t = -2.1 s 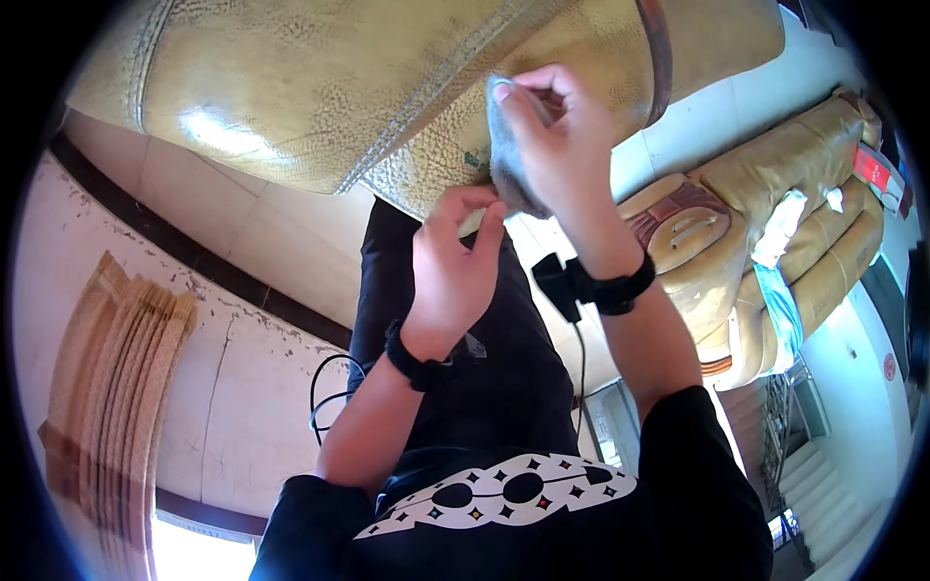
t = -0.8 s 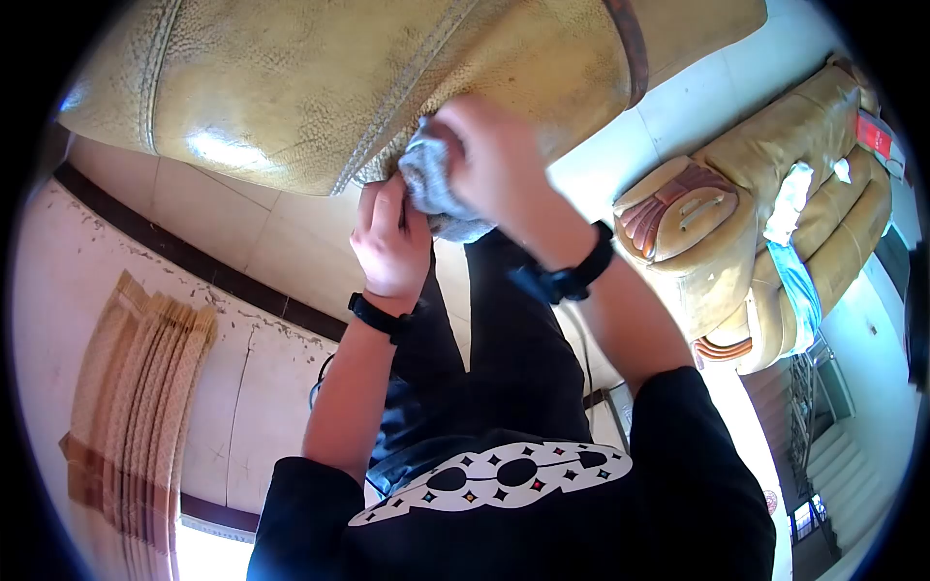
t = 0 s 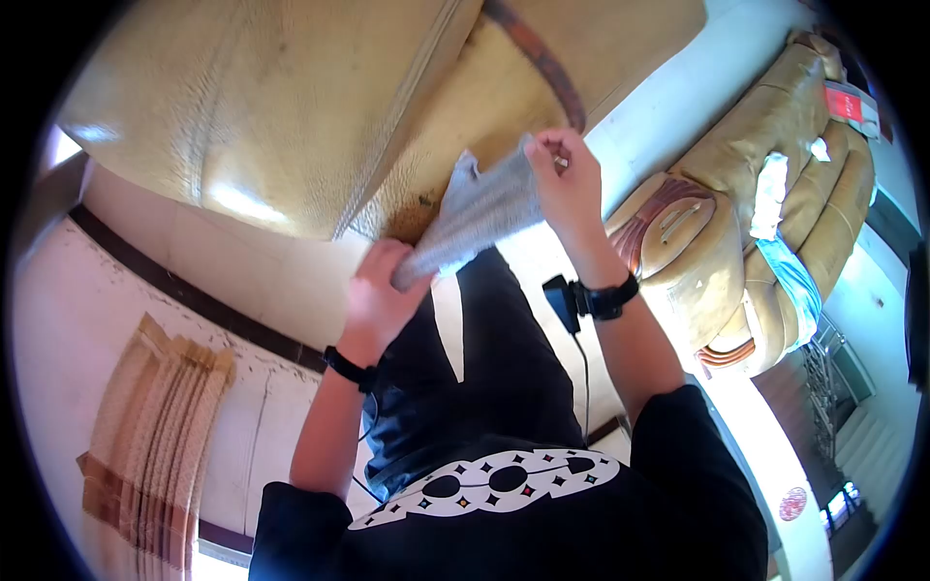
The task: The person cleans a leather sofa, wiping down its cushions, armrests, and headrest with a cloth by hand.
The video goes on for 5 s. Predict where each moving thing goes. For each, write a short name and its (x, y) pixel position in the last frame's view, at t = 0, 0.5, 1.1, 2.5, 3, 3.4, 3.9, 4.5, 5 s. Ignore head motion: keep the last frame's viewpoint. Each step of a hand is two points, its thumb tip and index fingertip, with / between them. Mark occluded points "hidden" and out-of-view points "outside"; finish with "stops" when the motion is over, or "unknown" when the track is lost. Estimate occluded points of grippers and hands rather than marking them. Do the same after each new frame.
gray cleaning cloth: (480, 211) (697, 303) (480, 146) (537, 161) (522, 161) (532, 165) (535, 166) (523, 154) (522, 157)
left hand: (429, 272)/(412, 251) (477, 325)/(467, 309) (492, 183)/(468, 148) (523, 168)/(505, 159) (519, 173)/(501, 171) (524, 177)/(515, 166) (519, 175)/(513, 165) (518, 179)/(509, 169) (517, 178)/(505, 170)
right hand: (529, 144)/(531, 141) (842, 265)/(835, 250) (517, 156)/(500, 123) (569, 150)/(558, 150) (552, 148)/(547, 147) (560, 143)/(552, 145) (558, 162)/(553, 164) (543, 119)/(536, 118) (534, 123)/(524, 128)

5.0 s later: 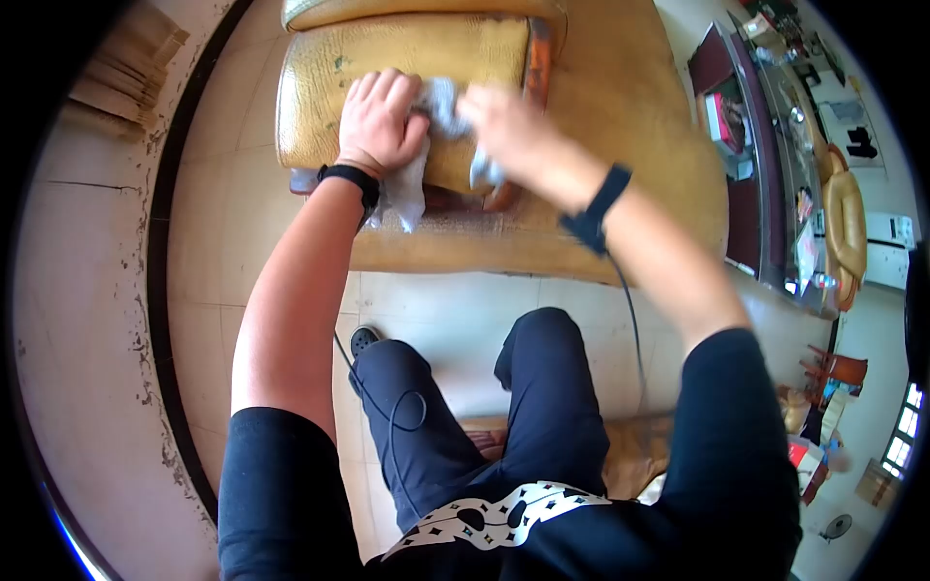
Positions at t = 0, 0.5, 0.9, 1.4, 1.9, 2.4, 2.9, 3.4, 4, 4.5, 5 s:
gray cleaning cloth: (439, 110) (453, 125) (480, 85) (446, 105) (434, 81) (436, 81) (438, 129) (459, 127) (493, 176) (408, 35) (335, 41)
left hand: (414, 110)/(415, 82) (419, 109)/(418, 85) (418, 108)/(415, 86) (417, 107)/(417, 86) (418, 104)/(409, 86) (417, 103)/(410, 84) (415, 107)/(412, 86) (405, 127)/(398, 99) (309, 306)/(313, 300) (395, 85)/(382, 27) (299, 62)/(326, 35)
right hand: (481, 107)/(468, 98) (494, 159)/(523, 132) (554, 73)/(576, 49) (469, 149)/(471, 137) (469, 94)/(476, 85) (477, 65)/(483, 54) (461, 172)/(463, 167) (497, 151)/(494, 125) (629, 65)/(594, 44) (464, 27)/(500, 0) (380, 41)/(390, 25)

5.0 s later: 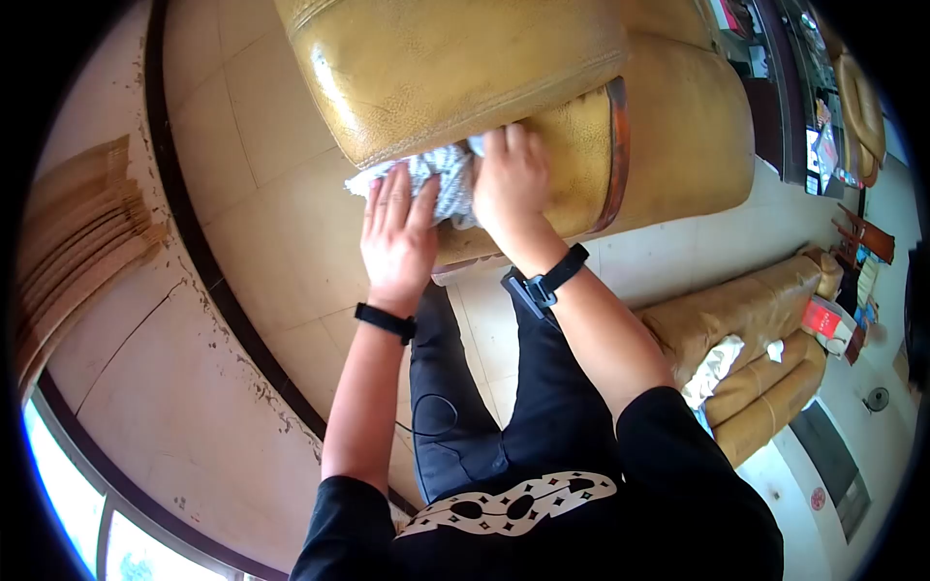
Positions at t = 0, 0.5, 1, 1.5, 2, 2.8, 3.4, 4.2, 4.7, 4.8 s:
gray cleaning cloth: (440, 177) (495, 160) (484, 164) (485, 164) (493, 163) (573, 130) (517, 143) (554, 151) (575, 153) (560, 152)
left hand: (416, 212)/(430, 178) (487, 207)/(494, 164) (462, 192)/(473, 166) (478, 211)/(491, 167) (471, 204)/(487, 173) (566, 171)/(582, 134) (508, 176)/(515, 155) (539, 194)/(552, 152) (542, 195)/(544, 152) (542, 193)/(542, 147)
right hand: (483, 161)/(487, 142) (529, 154)/(532, 142) (509, 156)/(517, 137) (523, 160)/(519, 145) (522, 160)/(524, 151) (605, 147)/(608, 139) (530, 146)/(531, 128) (598, 115)/(596, 95) (624, 110)/(624, 90) (602, 112)/(600, 96)

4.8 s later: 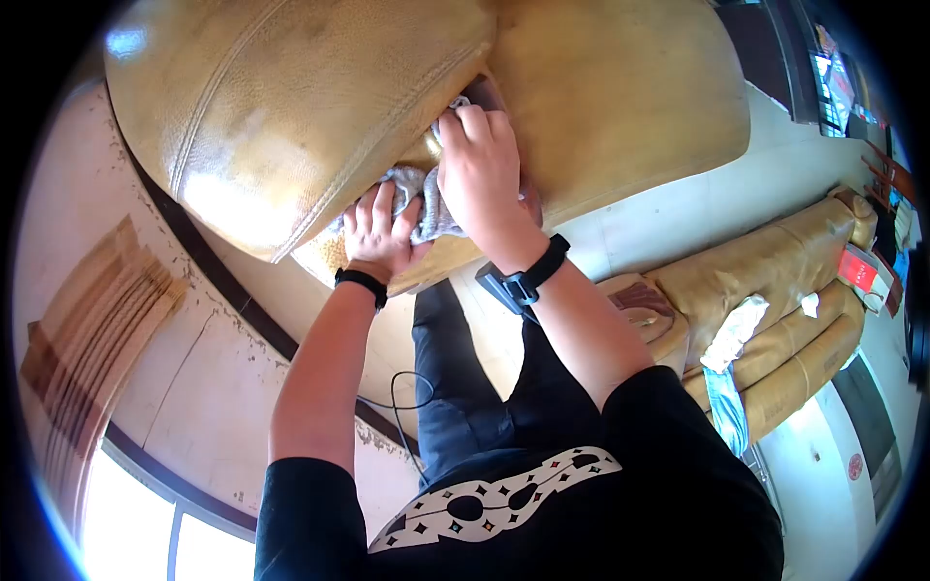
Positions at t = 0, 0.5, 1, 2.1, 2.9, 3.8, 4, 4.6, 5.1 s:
gray cleaning cloth: (423, 199) (427, 200) (427, 201) (447, 210) (446, 206) (448, 203) (443, 205) (453, 221) (450, 226)
right hand: (451, 143)/(442, 127) (454, 144)/(440, 121) (446, 151)/(441, 135) (504, 166)/(494, 145) (504, 133)/(502, 118) (492, 119)/(483, 104) (491, 138)/(483, 122) (518, 209)/(514, 197) (523, 226)/(518, 218)

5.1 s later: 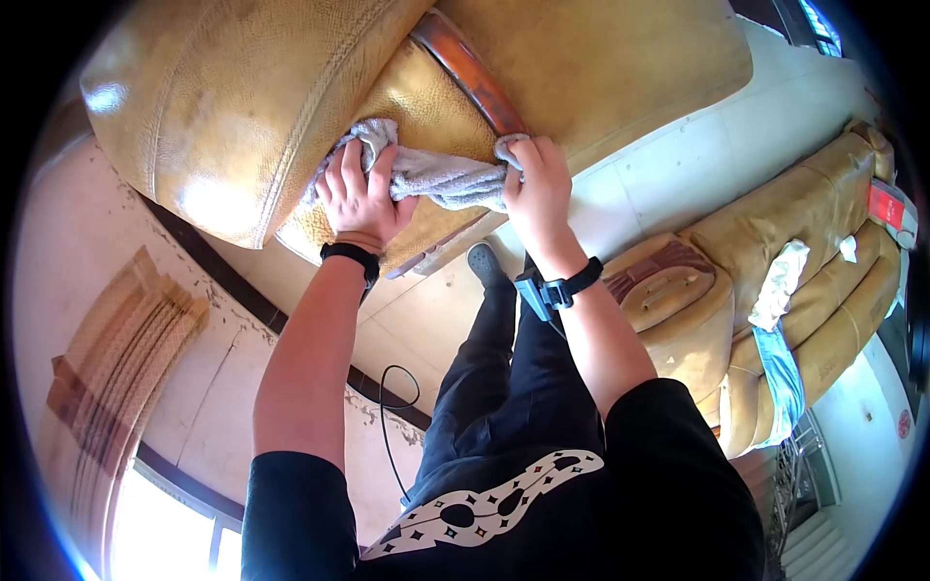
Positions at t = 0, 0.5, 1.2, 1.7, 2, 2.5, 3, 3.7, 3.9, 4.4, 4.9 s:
gray cleaning cloth: (432, 174) (435, 164) (428, 170) (429, 171) (429, 172) (401, 219) (374, 217) (376, 214) (373, 218) (380, 215) (384, 211)
left hand: (417, 187)/(393, 146) (420, 183)/(390, 144) (418, 185)/(393, 145) (418, 185)/(393, 144) (417, 184)/(398, 147) (381, 257)/(354, 237) (281, 246)/(283, 236) (278, 233)/(279, 233) stops
right hand: (516, 162)/(506, 151) (479, 81)/(477, 67) (486, 124)/(492, 115) (495, 125)/(493, 116) (475, 101)/(479, 91) (410, 97)/(415, 88) (396, 146)/(395, 143) (385, 99)/(382, 96) (390, 134)/(389, 134) (396, 132)/(392, 128) (378, 102)/(378, 102)

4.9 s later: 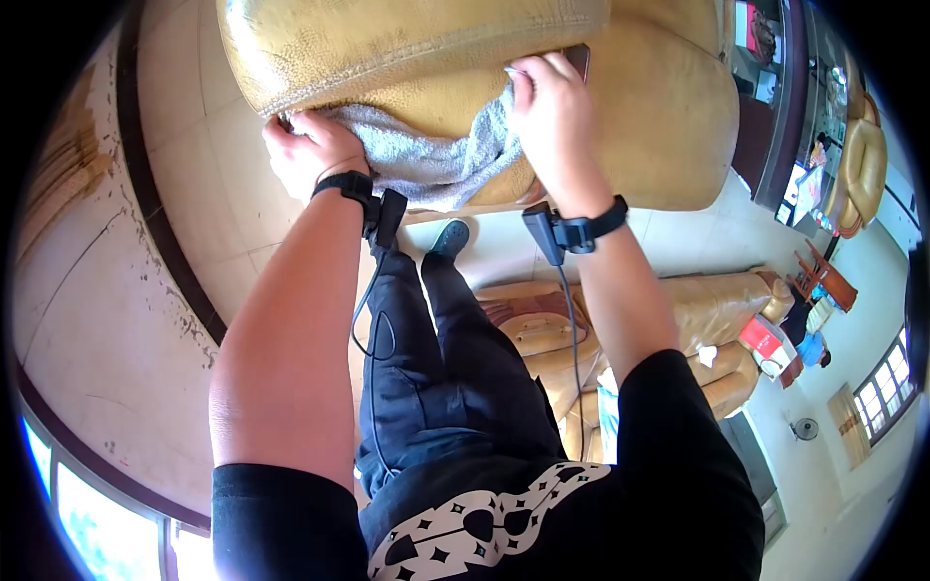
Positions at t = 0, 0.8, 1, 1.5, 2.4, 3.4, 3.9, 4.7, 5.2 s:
gray cleaning cloth: (433, 163) (427, 164) (426, 168) (429, 164) (416, 166) (433, 168) (435, 162) (432, 169) (425, 186)
right hand: (516, 75)/(515, 75) (511, 89)/(513, 89) (499, 120)/(499, 121) (510, 118)/(508, 115) (476, 111)/(474, 108) (506, 86)/(504, 85) (546, 99)/(543, 92) (535, 115)/(529, 110) (497, 257)/(502, 253)

